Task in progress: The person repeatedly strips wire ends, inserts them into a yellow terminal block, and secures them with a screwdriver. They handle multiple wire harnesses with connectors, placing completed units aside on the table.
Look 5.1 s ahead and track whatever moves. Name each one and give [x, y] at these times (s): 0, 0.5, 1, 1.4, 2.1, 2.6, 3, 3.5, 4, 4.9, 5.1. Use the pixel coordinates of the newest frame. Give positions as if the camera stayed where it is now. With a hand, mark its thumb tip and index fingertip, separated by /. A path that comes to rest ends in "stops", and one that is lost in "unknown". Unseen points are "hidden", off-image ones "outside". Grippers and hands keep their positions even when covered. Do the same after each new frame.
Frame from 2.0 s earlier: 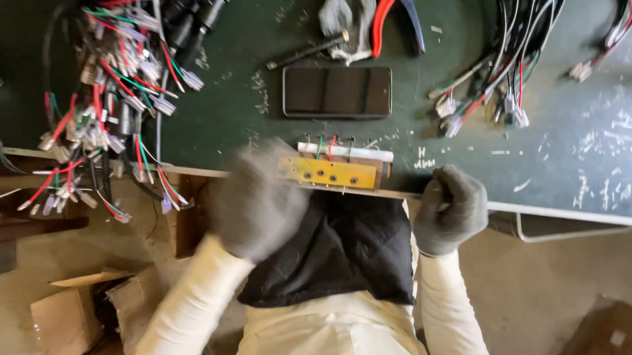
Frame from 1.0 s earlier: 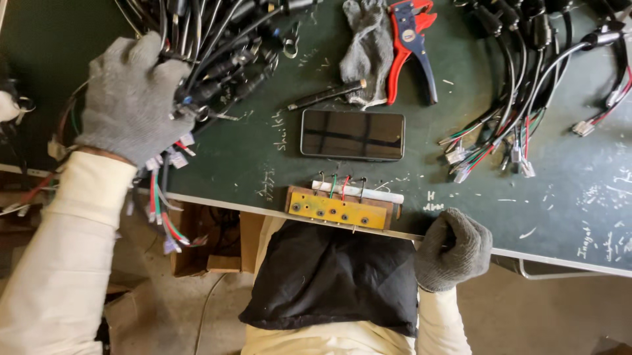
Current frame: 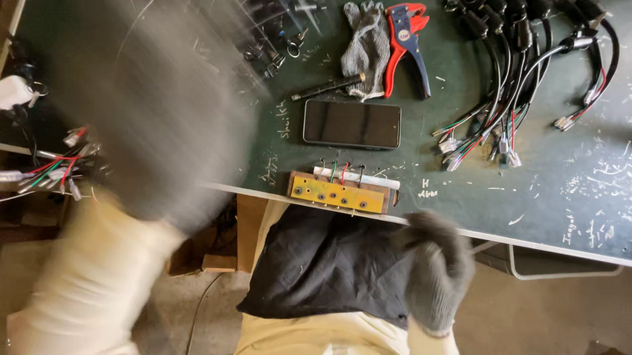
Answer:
key switch wire harness with keys: hidden [345, 252] [332, 278] [375, 264] [349, 276] [371, 268] [366, 266] [366, 268] [363, 267] stops
left hand: [290, 125]/[272, 76] [289, 239]/[292, 225] [302, 227]/[305, 220] [340, 266]/[336, 257] [319, 248]/[320, 251] [336, 265]/[341, 255] [333, 262]/[334, 255] [335, 266]/[331, 263] [329, 262]/[326, 264] stops
right hand: [428, 240]/[419, 215] [429, 261]/[399, 267] [358, 291]/[346, 283] [360, 263]/[358, 249] [373, 272]/[372, 267] [344, 272]/[345, 257] [343, 271]/[344, 257] [343, 271]/[345, 262] [340, 273]/[344, 260] [336, 270]/[338, 264] [335, 271]/[339, 263]

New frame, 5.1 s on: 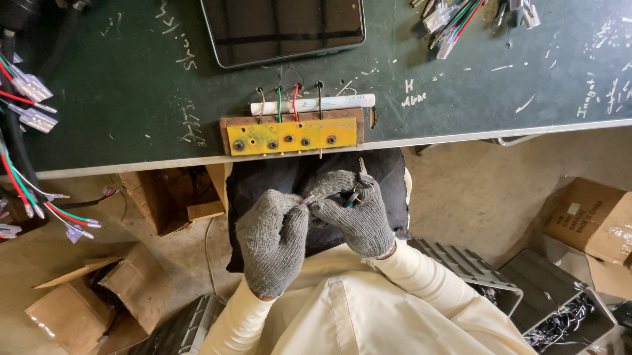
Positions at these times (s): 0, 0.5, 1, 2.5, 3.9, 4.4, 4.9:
key switch wire harness with keys: [339, 198] [341, 199] [324, 188] [321, 184] [331, 182] [314, 180] [316, 181]
left hand: [299, 204]/[296, 209] [300, 205]/[299, 209] [291, 201]/[290, 189] [295, 174]/[288, 176] [319, 175]/[312, 168] [264, 173]/[261, 175] [299, 180]/[289, 169]
right hand: [312, 207]/[314, 197] [318, 204]/[319, 196] [332, 192]/[320, 175] [323, 171]/[320, 165] [326, 167]/[323, 159] stops

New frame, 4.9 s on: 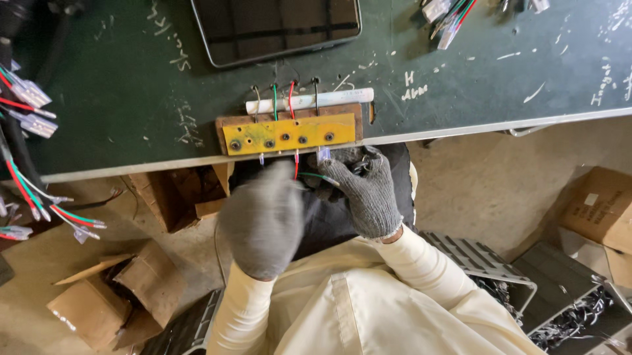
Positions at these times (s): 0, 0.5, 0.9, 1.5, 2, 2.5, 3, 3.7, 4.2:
key switch wire harness with keys: [316, 177] [313, 177] [313, 179] [319, 198] [334, 198] [330, 190] [326, 187] [310, 191] [319, 192]
left hand: [298, 178]/[287, 167] [286, 176]/[276, 177] [282, 168]/[273, 175] [273, 169]/[262, 172] [328, 243]/[302, 214] [340, 237]/[311, 256] [340, 235]/[313, 244] [268, 226]/[263, 216] [298, 238]/[294, 217]
right hand: [325, 162]/[320, 155] [324, 162]/[318, 160] [332, 169]/[323, 164] [342, 202]/[336, 196] [325, 230]/[321, 194] [310, 246]/[306, 229] [308, 244]/[300, 226] [306, 219]/[289, 195] [319, 225]/[303, 206]

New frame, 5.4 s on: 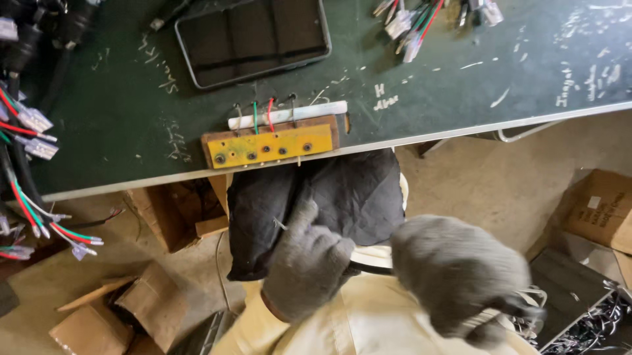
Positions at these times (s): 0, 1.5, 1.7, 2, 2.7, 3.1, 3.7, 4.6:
key switch wire harness with keys: hidden hidden hidden [170, 206] [284, 237] [329, 205] [316, 213] [333, 203]
left hand: [361, 264]/[352, 237] outside outside [285, 207]/[282, 171] [237, 202]/[217, 198] [292, 217]/[287, 207] [282, 207]/[281, 192] [294, 214]/[290, 211]
right hand: [457, 335]/[406, 262] [390, 115]/[392, 104] [395, 119]/[400, 103] [437, 165]/[405, 142] [333, 273]/[319, 261] [317, 208]/[309, 189] [323, 215]/[325, 198] [308, 213]/[311, 201]

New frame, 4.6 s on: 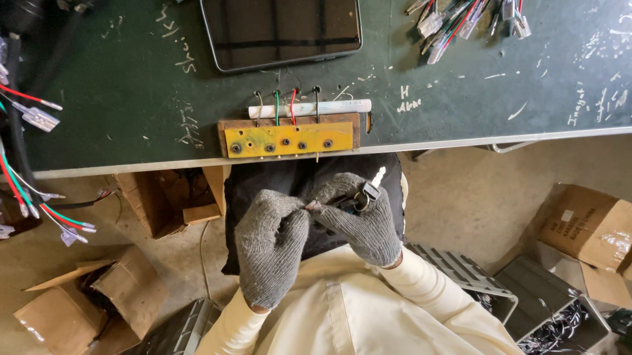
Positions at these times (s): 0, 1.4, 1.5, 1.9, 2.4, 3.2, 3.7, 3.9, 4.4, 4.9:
key switch wire harness with keys: [341, 202] [342, 206] [343, 206] [343, 207] [340, 205] [322, 193] [318, 193] [317, 191] [311, 183] [311, 182]
left hand: [301, 211]/[299, 207] [308, 212]/[302, 210] [309, 213]/[304, 211] [309, 213]/[302, 211] [302, 211]/[298, 210] [292, 200]/[290, 197] [293, 203]/[290, 199] [287, 198]/[285, 193] [277, 179]/[271, 185] [276, 169]/[269, 174]
right hand: [313, 210]/[317, 198] [320, 216]/[323, 202] [323, 216]/[328, 198] [319, 217]/[321, 204] [313, 214]/[318, 203] [324, 179]/[313, 180] [318, 175]/[309, 183] [319, 174]/[312, 177] [319, 172]/[316, 164] [317, 174]/[315, 167]

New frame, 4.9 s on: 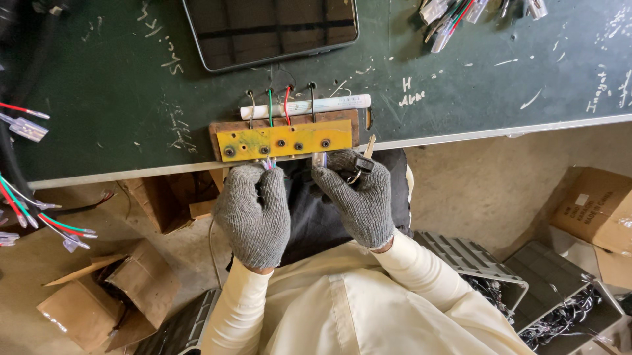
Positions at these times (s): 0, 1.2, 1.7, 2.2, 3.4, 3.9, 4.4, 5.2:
key switch wire harness with keys: [311, 179] [313, 178] [309, 181] [304, 179] [322, 186] [314, 195] [304, 201] [325, 186]
left hand: [275, 168]/[268, 174] [296, 170]/[283, 179] [270, 179]/[263, 184] [262, 165]/[253, 170] [298, 160]/[287, 168] [352, 254]/[329, 242] [334, 242]/[313, 252] [297, 234]/[293, 226]
right hand: [318, 171]/[315, 163] [315, 173]/[314, 163] [314, 170]/[313, 165] [318, 171]/[316, 164] [332, 182]/[330, 175] [316, 238]/[326, 231] [322, 241]/[325, 236] [309, 236]/[302, 220]

